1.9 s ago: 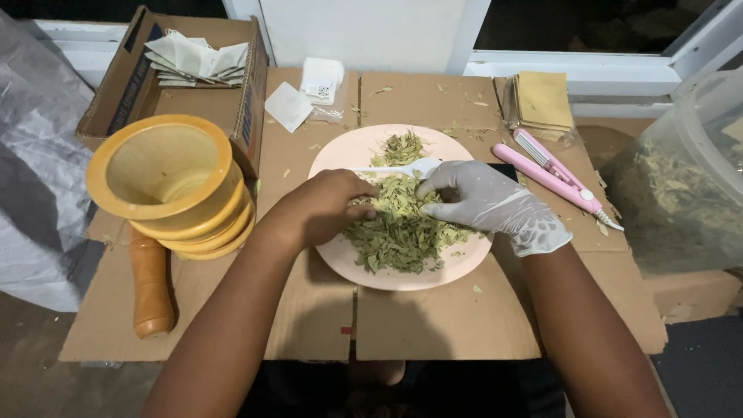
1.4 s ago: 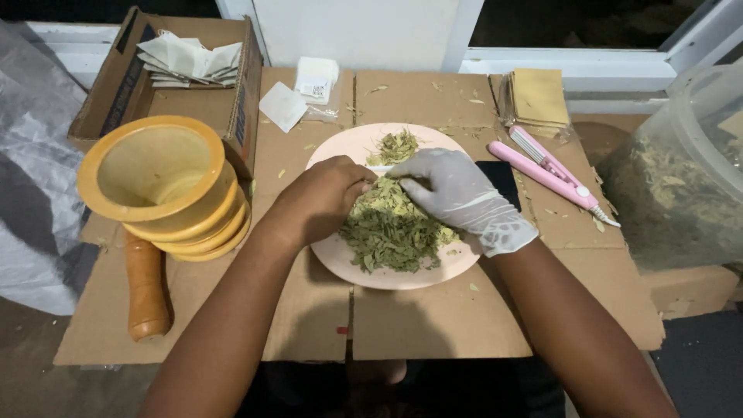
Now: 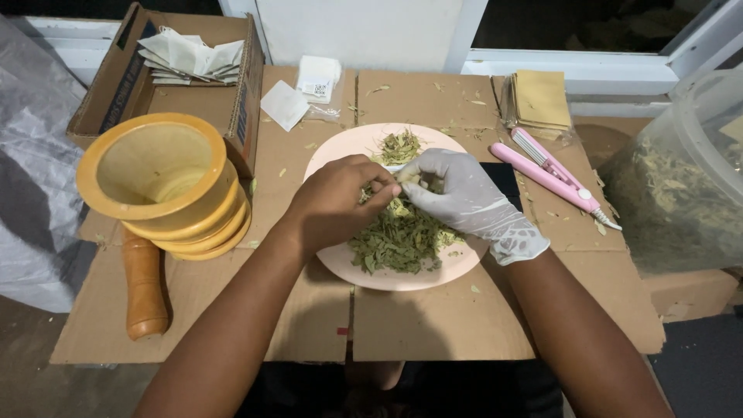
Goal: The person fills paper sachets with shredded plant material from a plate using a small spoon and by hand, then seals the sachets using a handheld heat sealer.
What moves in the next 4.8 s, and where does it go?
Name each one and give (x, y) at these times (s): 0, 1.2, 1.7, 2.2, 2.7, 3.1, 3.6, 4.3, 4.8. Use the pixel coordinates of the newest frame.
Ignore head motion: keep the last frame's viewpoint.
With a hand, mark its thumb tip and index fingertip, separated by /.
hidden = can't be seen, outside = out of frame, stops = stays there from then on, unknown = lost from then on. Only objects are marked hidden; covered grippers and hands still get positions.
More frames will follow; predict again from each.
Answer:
left hand: (393, 190)/(392, 191) (369, 204)/(381, 192) (410, 249)/(391, 193) (405, 220)/(375, 177) (425, 239)/(399, 188) (383, 252)/(366, 184) (373, 240)/(377, 209) (395, 223)/(391, 196) (398, 205)/(395, 205)
right hand: (397, 190)/(396, 183) (404, 155)/(401, 142) (414, 208)/(387, 193) (426, 195)/(412, 180) (441, 203)/(420, 195) (466, 231)/(444, 199) (436, 232)/(423, 209) (426, 204)/(422, 188) (432, 212)/(432, 202)

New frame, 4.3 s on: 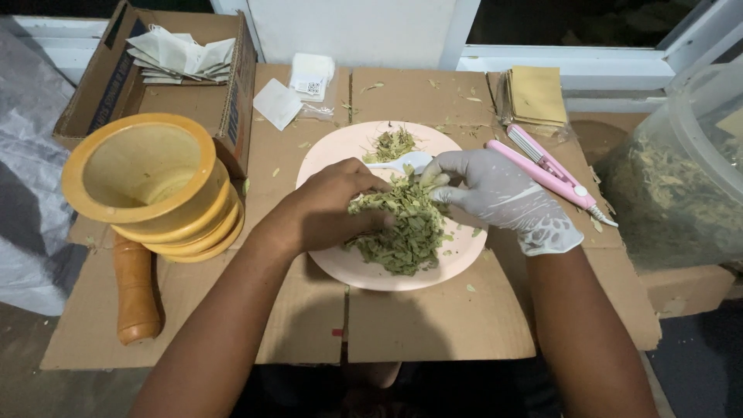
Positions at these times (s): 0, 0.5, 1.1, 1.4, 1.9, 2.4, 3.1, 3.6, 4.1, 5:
left hand: (390, 222)/(386, 195) (393, 204)/(390, 204) (396, 178)/(397, 177) (391, 179)/(393, 179) (386, 195)/(378, 198) (365, 208)/(370, 192) (374, 219)/(381, 213) (373, 202)/(381, 189) (374, 202)/(377, 161) (356, 180)/(364, 154)
right hand: (421, 203)/(418, 187) (427, 211)/(427, 201) (402, 189)/(400, 179) (397, 182)/(394, 174) (394, 164)/(390, 159) (415, 193)/(399, 183) (412, 222)/(400, 203) (402, 207)/(394, 191) (392, 193)/(382, 187) (397, 161)/(391, 156)

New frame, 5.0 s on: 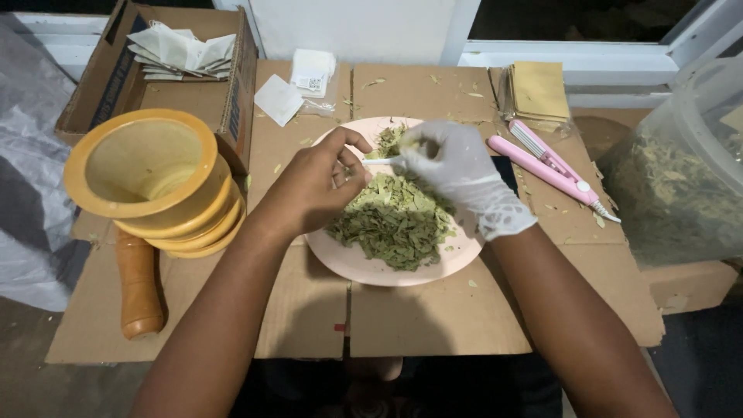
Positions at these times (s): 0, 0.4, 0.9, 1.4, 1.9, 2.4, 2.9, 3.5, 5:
left hand: (358, 176)/(366, 149) (339, 190)/(359, 179) (312, 184)/(333, 176) (322, 192)/(335, 178) (334, 154)/(345, 132) (380, 238)/(388, 194) (380, 200)/(383, 182) (379, 213)/(380, 181) (349, 233)/(366, 202)
right hand: (399, 157)/(393, 152) (421, 163)/(405, 151) (423, 200)/(403, 187) (432, 194)/(418, 177) (430, 199)/(416, 181) (419, 242)/(399, 194) (420, 214)/(416, 200) (428, 220)/(420, 190) (415, 236)/(400, 205)

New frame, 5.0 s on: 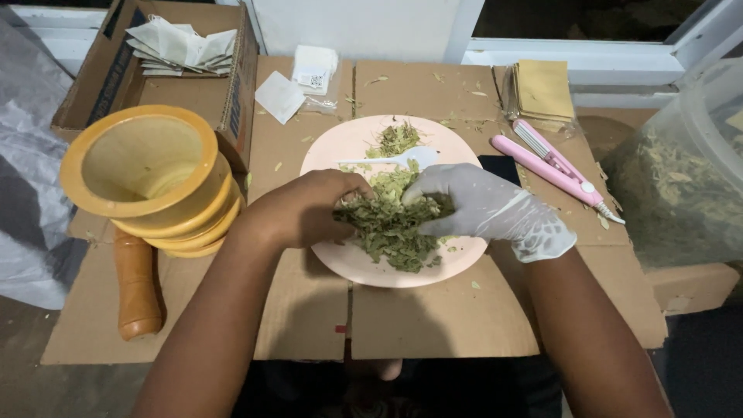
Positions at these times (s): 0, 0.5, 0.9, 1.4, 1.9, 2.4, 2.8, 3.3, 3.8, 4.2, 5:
left hand: (351, 233)/(368, 202) (365, 241)/(380, 206) (363, 233)/(377, 196) (374, 234)/(392, 206) (374, 228)/(388, 203) (386, 197)/(384, 170) (377, 206)/(379, 187) (361, 207)/(371, 191) (376, 202)/(386, 178) (379, 209)/(382, 174) (350, 227)/(359, 182)
right hand: (417, 236)/(403, 205) (400, 246)/(384, 208) (409, 226)/(397, 196) (418, 249)/(400, 219) (404, 234)/(406, 205) (420, 207)/(410, 193) (413, 210)/(411, 199) (422, 193)/(409, 177) (414, 199)/(398, 180) (418, 208)/(402, 164) (426, 232)/(402, 177)

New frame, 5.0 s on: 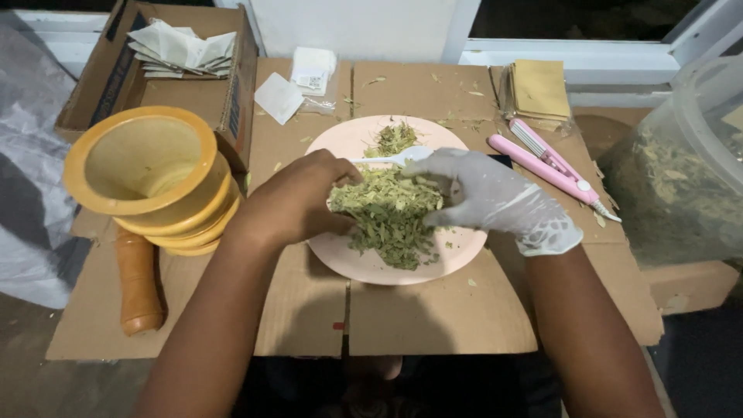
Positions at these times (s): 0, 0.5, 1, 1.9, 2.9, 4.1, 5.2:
left hand: (347, 225)/(356, 181) (364, 219)/(376, 191) (380, 207)/(390, 173) (365, 217)/(379, 213) (367, 198)/(381, 176) (363, 201)/(373, 171) (378, 233)/(378, 182)
right hand: (422, 229)/(398, 176) (408, 215)/(392, 195) (418, 204)/(405, 182) (417, 194)/(406, 184) (404, 199)/(394, 186) (407, 132)/(408, 122) (413, 221)/(399, 177)

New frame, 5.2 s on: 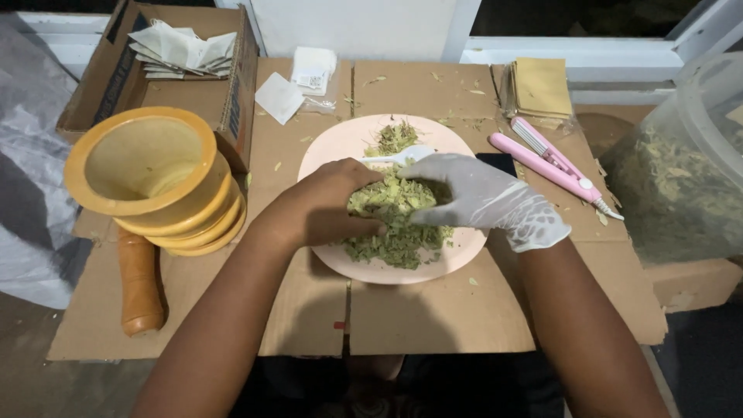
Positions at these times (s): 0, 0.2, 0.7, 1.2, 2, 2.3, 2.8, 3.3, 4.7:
large heap of dried green leaves: (396, 215) (395, 216) (398, 213) (395, 216) (390, 215) (388, 221) (389, 223) stops
left hand: (379, 232)/(378, 181) (380, 220)/(382, 184) (382, 193)/(382, 180) (378, 221)/(372, 180) (355, 232)/(365, 180) (365, 225)/(371, 182) (370, 214)/(376, 185) (379, 196)/(380, 187) (378, 180)/(378, 181)
right hand: (414, 220)/(400, 176) (405, 216)/(396, 185) (403, 198)/(392, 178) (411, 211)/(401, 176) (428, 210)/(414, 172) (393, 208)/(373, 182) (393, 196)/(385, 189) (389, 198)/(382, 184) (391, 185)/(385, 174)

